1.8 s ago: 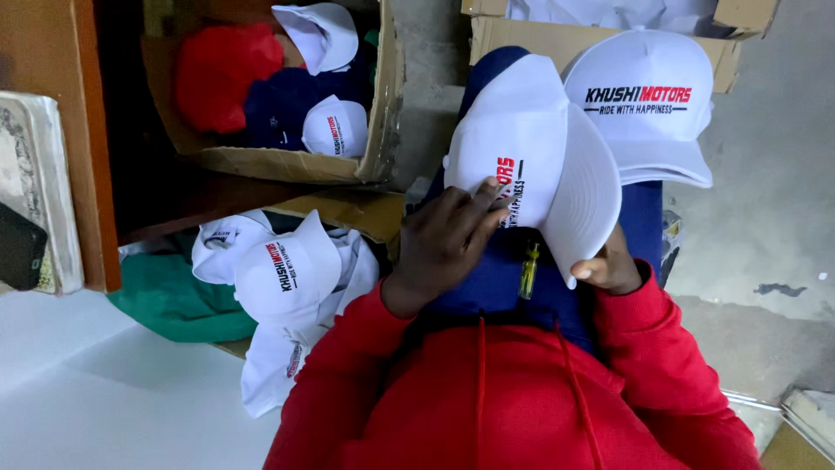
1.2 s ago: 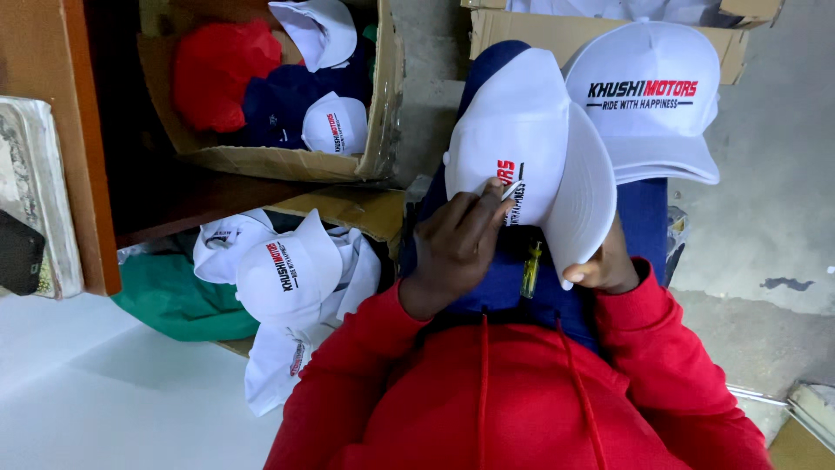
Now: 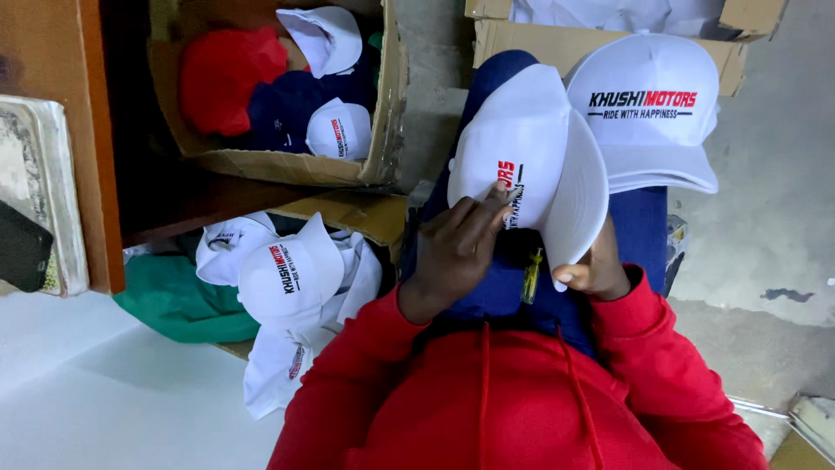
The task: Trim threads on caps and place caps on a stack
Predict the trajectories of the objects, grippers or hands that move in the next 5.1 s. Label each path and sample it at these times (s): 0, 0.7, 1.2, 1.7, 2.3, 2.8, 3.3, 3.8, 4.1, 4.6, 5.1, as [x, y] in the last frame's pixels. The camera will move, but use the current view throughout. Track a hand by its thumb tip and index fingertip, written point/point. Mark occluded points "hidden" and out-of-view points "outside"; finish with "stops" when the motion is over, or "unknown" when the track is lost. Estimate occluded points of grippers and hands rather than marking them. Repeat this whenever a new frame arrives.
white cap with Khushi Motors logo: [530, 167] [530, 172] [372, 207] [221, 326] stops
white cap with Khushi Motors logo: [643, 108] [643, 108] [643, 108] [643, 108] [662, 92] [510, 155] [551, 180] [503, 194] stops
small metal thread snips: [505, 198] [427, 181] [277, 200] [409, 176] [586, 144] [553, 255] [487, 191] [477, 229] [479, 228] [486, 221] [485, 223]
left hand: [513, 210]/[516, 199] [438, 196]/[453, 162] [297, 199]/[316, 190] [282, 215]/[297, 202] [609, 149]/[621, 124] [564, 244]/[546, 213] [490, 207]/[495, 159] [485, 239]/[485, 226] [485, 238]/[485, 226] [481, 229]/[489, 226] [481, 237]/[485, 227]
right hand: [584, 272]/[569, 193] [611, 261]/[580, 186] [509, 222]/[487, 203] [497, 236]/[481, 218] [506, 231]/[493, 233] [612, 238]/[533, 178] [632, 191]/[580, 147] [555, 211]/[511, 179] [562, 208]/[514, 183] [575, 185]/[512, 180] [549, 208]/[507, 185]

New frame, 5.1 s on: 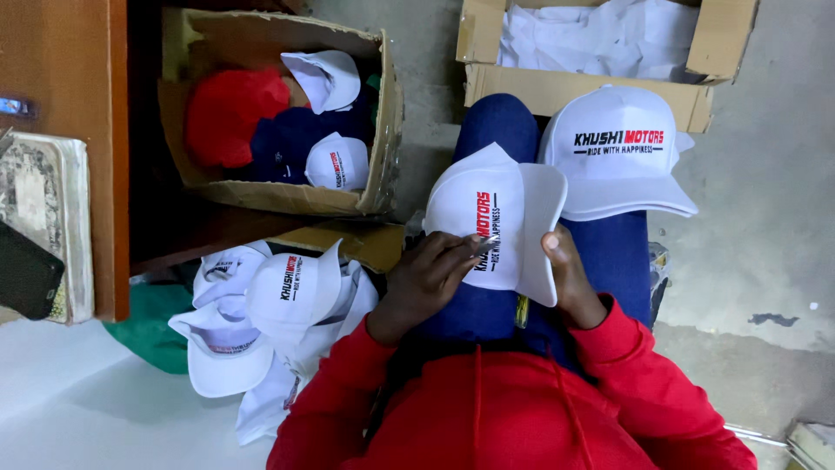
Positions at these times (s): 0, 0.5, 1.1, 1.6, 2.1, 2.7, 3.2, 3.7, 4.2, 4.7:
right hand: [542, 231]/[502, 212] [552, 240]/[510, 213] [548, 243]/[512, 221] [562, 229]/[511, 223] [551, 247]/[511, 220] [552, 244]/[510, 220] [549, 244]/[508, 219] [549, 240]/[504, 217] [549, 252]/[509, 222] [538, 257]/[508, 222]

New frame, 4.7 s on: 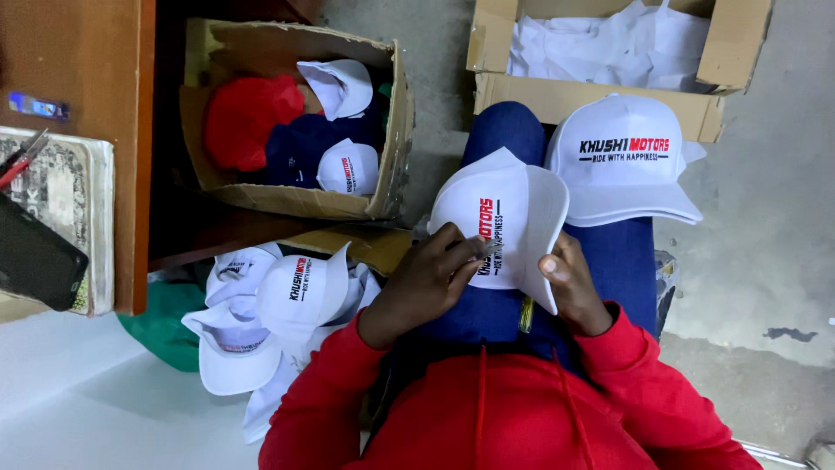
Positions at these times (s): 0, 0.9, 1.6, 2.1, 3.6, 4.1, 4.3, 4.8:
right hand: [539, 259]/[511, 226] [549, 271]/[518, 231] [538, 275]/[516, 234] [551, 268]/[519, 228] [568, 197]/[509, 195] [568, 208]/[522, 194] [579, 237]/[525, 205] [549, 237]/[509, 209]

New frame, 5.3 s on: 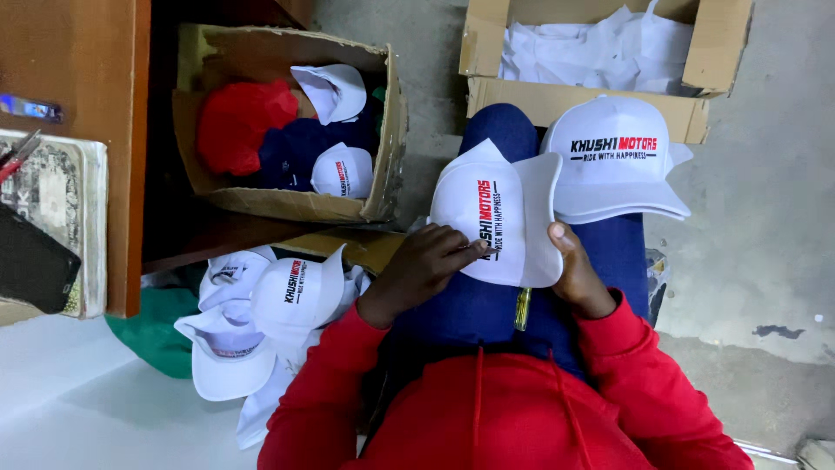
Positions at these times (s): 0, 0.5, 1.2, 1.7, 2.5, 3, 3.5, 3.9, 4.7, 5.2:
left hand: [470, 255]/[483, 250] [471, 256]/[482, 252] [470, 261]/[482, 256] [478, 265]/[476, 261] [477, 267]/[483, 253] [476, 264]/[479, 252] [480, 258]/[483, 255] [476, 255]/[478, 252] [489, 256]/[498, 245] [464, 262]/[474, 256]
right hand: [548, 223]/[506, 204] [551, 223]/[509, 204] [555, 219]/[509, 209] [556, 222]/[512, 208] [560, 221]/[513, 207] [556, 224]/[515, 215] [547, 231]/[514, 198] [553, 227]/[523, 199] [552, 229]/[506, 208] [610, 196]/[523, 193]

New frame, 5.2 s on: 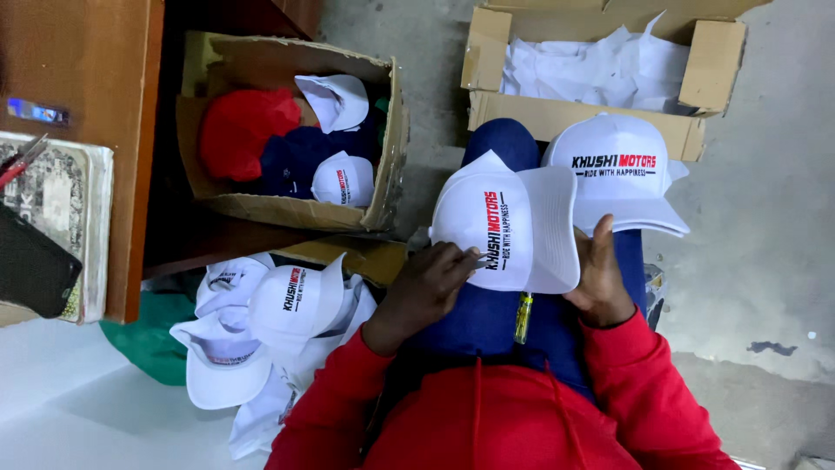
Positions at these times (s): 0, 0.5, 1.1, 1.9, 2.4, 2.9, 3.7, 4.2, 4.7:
white cap with Khushi Motors logo: [505, 223] [504, 195] [506, 195] [514, 190] [515, 229] stops
small metal thread snips: [475, 260] [478, 247] [487, 242] [497, 227] [492, 284] [496, 278] [500, 274] stops
left hand: [470, 270]/[480, 264] [478, 259]/[479, 247] [490, 253]/[488, 239] [496, 239]/[496, 229] [496, 289]/[493, 267] [500, 289]/[497, 282] [506, 282]/[502, 267] [504, 285]/[497, 271] [505, 276]/[501, 269]
right hand: [617, 209]/[529, 203] [537, 301]/[533, 220] [535, 304]/[534, 214] [537, 289]/[536, 211] [539, 339]/[541, 255] [537, 346]/[540, 254] [539, 334]/[543, 248] [525, 345]/[530, 260] [529, 337]/[536, 254]

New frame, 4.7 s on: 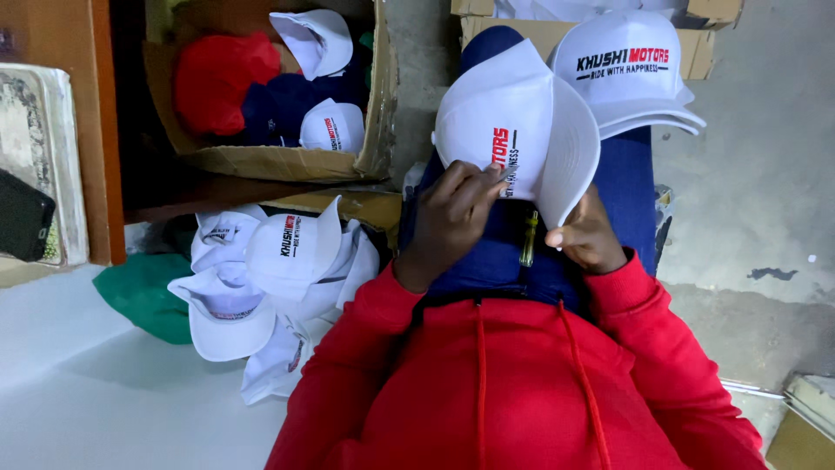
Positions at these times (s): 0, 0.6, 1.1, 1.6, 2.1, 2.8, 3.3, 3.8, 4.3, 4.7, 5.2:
left hand: [508, 183]/[503, 176] [504, 185]/[501, 169] [512, 181]/[507, 169] [512, 181]/[510, 172] [508, 194]/[506, 172] [505, 187]/[506, 174] [507, 193]/[505, 168] [514, 189]/[510, 170] [515, 184]/[507, 158] [515, 181]/[508, 151] [510, 182]/[508, 158]
right hand: [536, 241]/[540, 154] [530, 251]/[537, 159] [525, 252]/[534, 160] [532, 249]/[544, 155] [530, 260]/[541, 160] [520, 260]/[529, 165] [527, 267]/[532, 179] [519, 264]/[525, 185] [518, 254]/[521, 177] [527, 248]/[532, 168] [524, 249]/[529, 172]

